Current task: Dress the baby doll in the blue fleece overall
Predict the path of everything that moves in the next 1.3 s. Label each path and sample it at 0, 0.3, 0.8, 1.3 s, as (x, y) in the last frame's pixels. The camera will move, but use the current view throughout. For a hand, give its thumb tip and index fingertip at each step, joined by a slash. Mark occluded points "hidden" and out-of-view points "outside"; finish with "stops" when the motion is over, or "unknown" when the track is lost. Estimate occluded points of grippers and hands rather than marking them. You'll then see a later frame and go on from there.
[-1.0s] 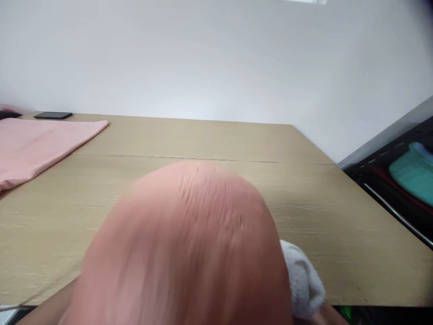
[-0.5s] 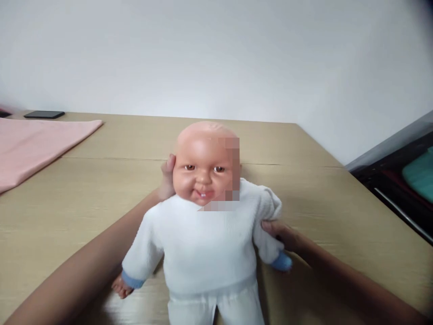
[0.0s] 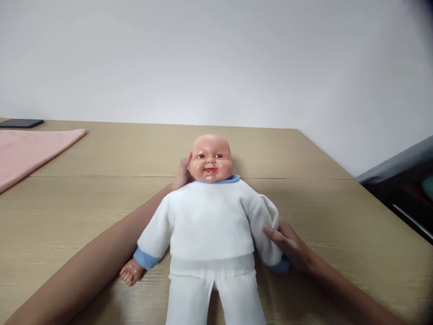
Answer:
baby doll in white outfit: (212, 244) (210, 215) (213, 213) (213, 214)
left hand: (189, 149)/(211, 150) (189, 140)/(211, 144) (203, 152)/(216, 158) (210, 167)/(204, 151)
right hand: (262, 222)/(246, 214) (257, 218)/(253, 200) (258, 215)/(259, 210) (257, 213)/(258, 213)

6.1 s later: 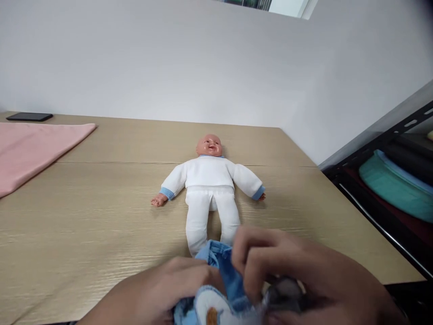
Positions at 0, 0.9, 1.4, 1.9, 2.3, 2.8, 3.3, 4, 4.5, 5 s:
blue fleece overall: (216, 289) (214, 232) (216, 229) (217, 229) (214, 228) (214, 216) (214, 229) (214, 270) (217, 274) (212, 259)
left hand: outside/(213, 304) (193, 219)/(196, 212) (197, 215)/(198, 194) (197, 234)/(201, 220) (196, 233)/(214, 228) (191, 225)/(194, 236) (206, 241)/(206, 223) (198, 282)/(208, 259) (202, 280)/(201, 253) (197, 268)/(198, 238)
right hand: outside/(253, 313) (229, 243)/(221, 225) (238, 246)/(209, 204) (219, 218)/(204, 211) (216, 209)/(201, 204) (236, 232)/(197, 223) (213, 252)/(205, 236) unknown

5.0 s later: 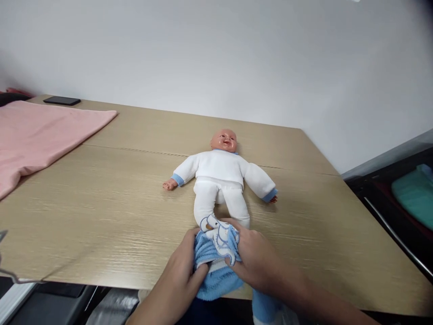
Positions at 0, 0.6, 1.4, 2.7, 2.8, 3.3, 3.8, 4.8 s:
blue fleece overall: (218, 255) (219, 260) (220, 271) (219, 233) (221, 237) (231, 235) (247, 248) (241, 232)
left hand: (202, 260)/(205, 232) (211, 261)/(208, 244) (205, 262)/(209, 241) (190, 233)/(188, 216) (188, 232)/(184, 217) (209, 232)/(212, 184) (244, 245)/(237, 230) (246, 224)/(234, 223)
right hand: (228, 258)/(216, 236) (231, 259)/(227, 251) (234, 267)/(219, 243) (231, 232)/(238, 230) (240, 233)/(251, 237) (242, 239)/(234, 227) (263, 258)/(272, 248) (257, 239)/(250, 237)

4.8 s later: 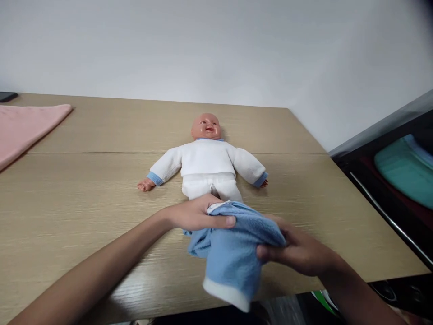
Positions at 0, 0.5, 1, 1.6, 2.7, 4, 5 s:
blue fleece overall: (233, 242) (233, 237) (232, 235) (229, 236) (237, 252) (229, 231) (212, 229)
left hand: (238, 234)/(225, 231) (235, 227)/(229, 232) (246, 255)/(236, 242) (226, 252)/(240, 233) (224, 256)/(231, 237) (239, 254)/(230, 239) (171, 256)/(172, 248)
right hand: (252, 251)/(244, 243) (259, 258)/(249, 254) (254, 235)/(237, 229) (239, 239)/(238, 236) (254, 261)/(250, 252) (250, 239)/(245, 225) (237, 199)/(235, 203)

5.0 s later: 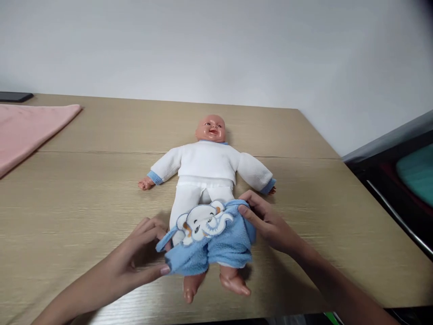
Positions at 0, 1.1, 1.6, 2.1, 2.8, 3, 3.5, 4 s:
blue fleece overall: (211, 237) (209, 210) (210, 205) (213, 197) stops
left hand: (168, 263)/(169, 254) (183, 192)/(178, 198) (191, 190)/(187, 188) (197, 170)/(193, 174) (196, 165)/(193, 170) (193, 166)/(187, 170) (193, 261)/(177, 226) (191, 257)/(177, 233)
right hand: (240, 206)/(237, 210) (229, 180)/(231, 180) (228, 180)/(232, 182) (233, 168)/(235, 171) (236, 171)/(238, 174) stops

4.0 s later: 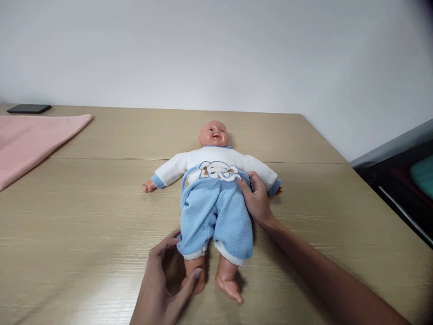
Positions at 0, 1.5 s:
left hand: (193, 265)/(178, 240) (189, 255)/(174, 240)

